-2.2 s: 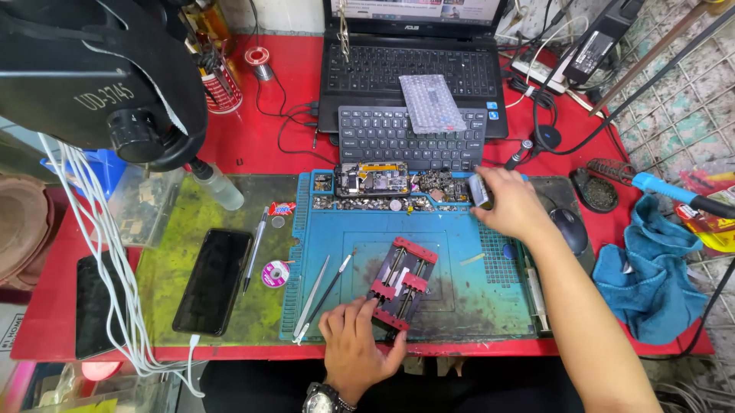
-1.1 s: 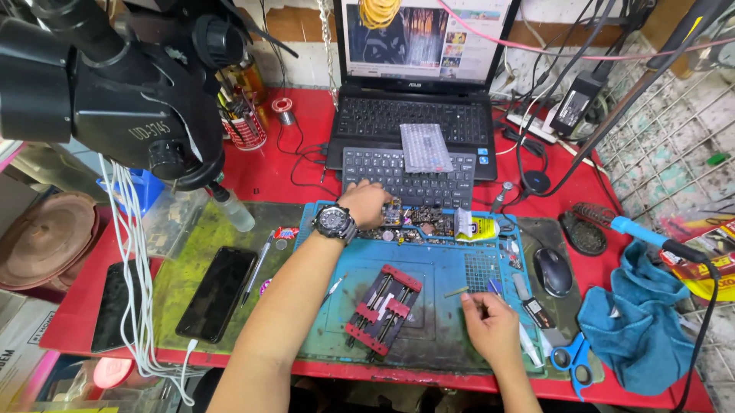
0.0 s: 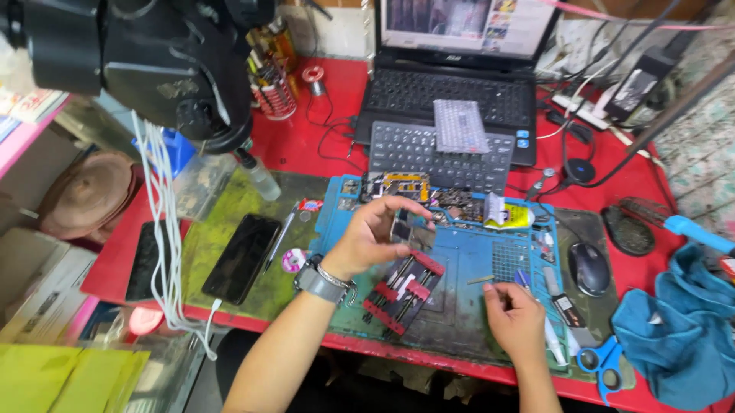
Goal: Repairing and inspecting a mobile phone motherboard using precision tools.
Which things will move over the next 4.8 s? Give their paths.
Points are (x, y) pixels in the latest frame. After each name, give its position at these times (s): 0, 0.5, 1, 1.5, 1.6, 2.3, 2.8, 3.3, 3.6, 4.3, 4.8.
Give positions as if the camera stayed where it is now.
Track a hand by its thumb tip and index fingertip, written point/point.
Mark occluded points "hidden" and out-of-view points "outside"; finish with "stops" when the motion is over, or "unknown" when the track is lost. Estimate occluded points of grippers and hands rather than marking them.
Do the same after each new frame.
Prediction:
green phone motherboard: (412, 233) (408, 285) (418, 297) (427, 303) (427, 302) (418, 300) (422, 273) (422, 273) (425, 282) (437, 295) (436, 297)
left hand: (412, 248)/(421, 212) (399, 305)/(408, 264) (408, 318)/(419, 275) (417, 322)/(423, 277) (415, 323)/(422, 276) (407, 320)/(418, 274) (427, 295)/(428, 251) (419, 289)/(427, 254) (423, 297)/(434, 262) (432, 307)/(440, 272) (432, 312)/(438, 272)

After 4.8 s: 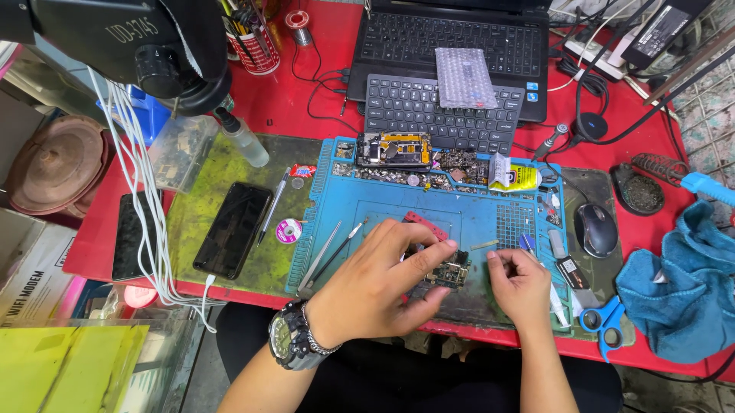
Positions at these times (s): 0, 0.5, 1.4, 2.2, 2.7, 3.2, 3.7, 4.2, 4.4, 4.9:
green phone motherboard: (448, 271) (450, 261) (452, 268) (461, 279) (461, 283) (447, 281) (432, 277) (436, 281) stops
left hand: (444, 287)/(453, 245) (453, 285)/(450, 238) (456, 294)/(451, 244) (460, 306)/(455, 257) (458, 305)/(453, 265) (443, 305)/(438, 263) (429, 295)/(424, 258) (434, 303)/(425, 252) (437, 306)/(427, 253) (439, 309)/(428, 252)

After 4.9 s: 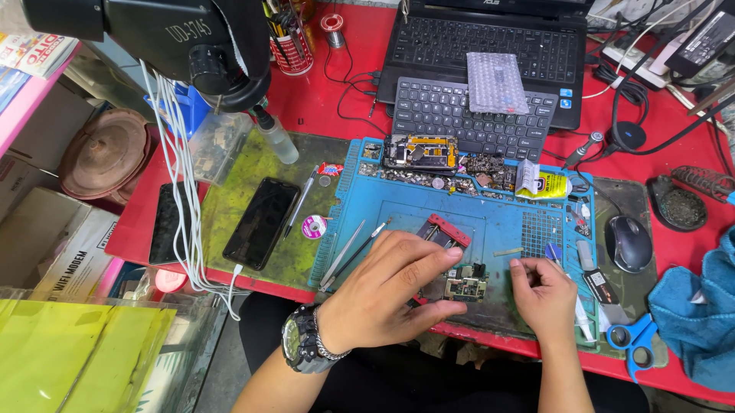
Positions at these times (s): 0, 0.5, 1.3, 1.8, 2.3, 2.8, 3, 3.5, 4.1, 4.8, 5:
green phone motherboard: (463, 285) (460, 288) (440, 265) (434, 271) (446, 279) (449, 271) (448, 268) (452, 268) stops
left hand: (463, 311)/(456, 254) (463, 317)/(459, 260) (428, 263)/(459, 242) (422, 278)/(446, 244) (433, 293)/(445, 251) (436, 287)/(441, 244) (434, 285)/(434, 243) (436, 291)/(433, 243) (442, 293)/(440, 243) (442, 289)/(438, 236) (444, 296)/(440, 243)

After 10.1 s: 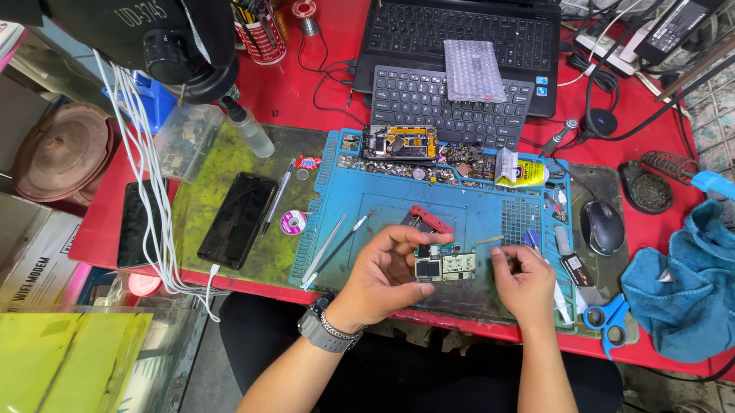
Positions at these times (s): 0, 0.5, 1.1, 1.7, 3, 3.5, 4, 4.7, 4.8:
green phone motherboard: (444, 265) (417, 271) (414, 311) (419, 328) (420, 280) (429, 271) (427, 330) (421, 294) (427, 279)
red and black circuit board clamp: (428, 231) (428, 231) (428, 231) (428, 231) (405, 242) (416, 241) (412, 248) stops
left hand: (436, 289)/(426, 240) (405, 270)/(422, 242) (406, 311)/(406, 298) (400, 326)/(410, 320) (395, 301)/(386, 294) (398, 295)/(391, 287) (426, 330)/(418, 324) (421, 297)/(412, 296) (423, 298)/(415, 285)
right hand: (498, 249)/(497, 257) (497, 252)/(496, 259) (501, 256)/(502, 261) (427, 349)/(436, 327) (425, 299)/(435, 279) (436, 290)/(446, 272) (444, 315)/(437, 285) (429, 317)/(438, 286) (435, 304)/(443, 275)

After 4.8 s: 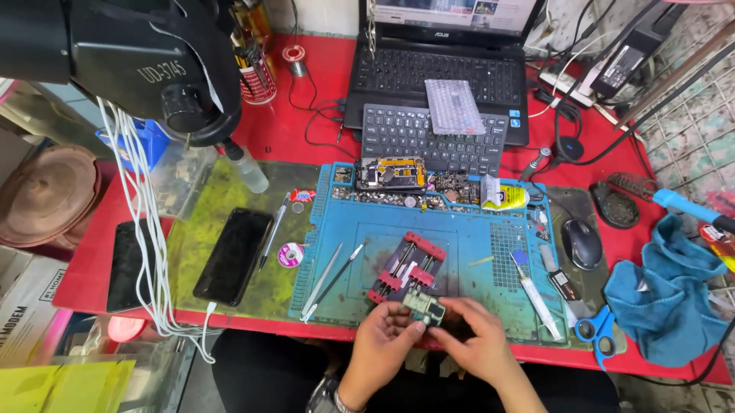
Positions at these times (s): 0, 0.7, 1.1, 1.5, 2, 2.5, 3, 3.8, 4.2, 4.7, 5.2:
left hand: (421, 325)/(412, 312) (393, 332)/(382, 323) stops

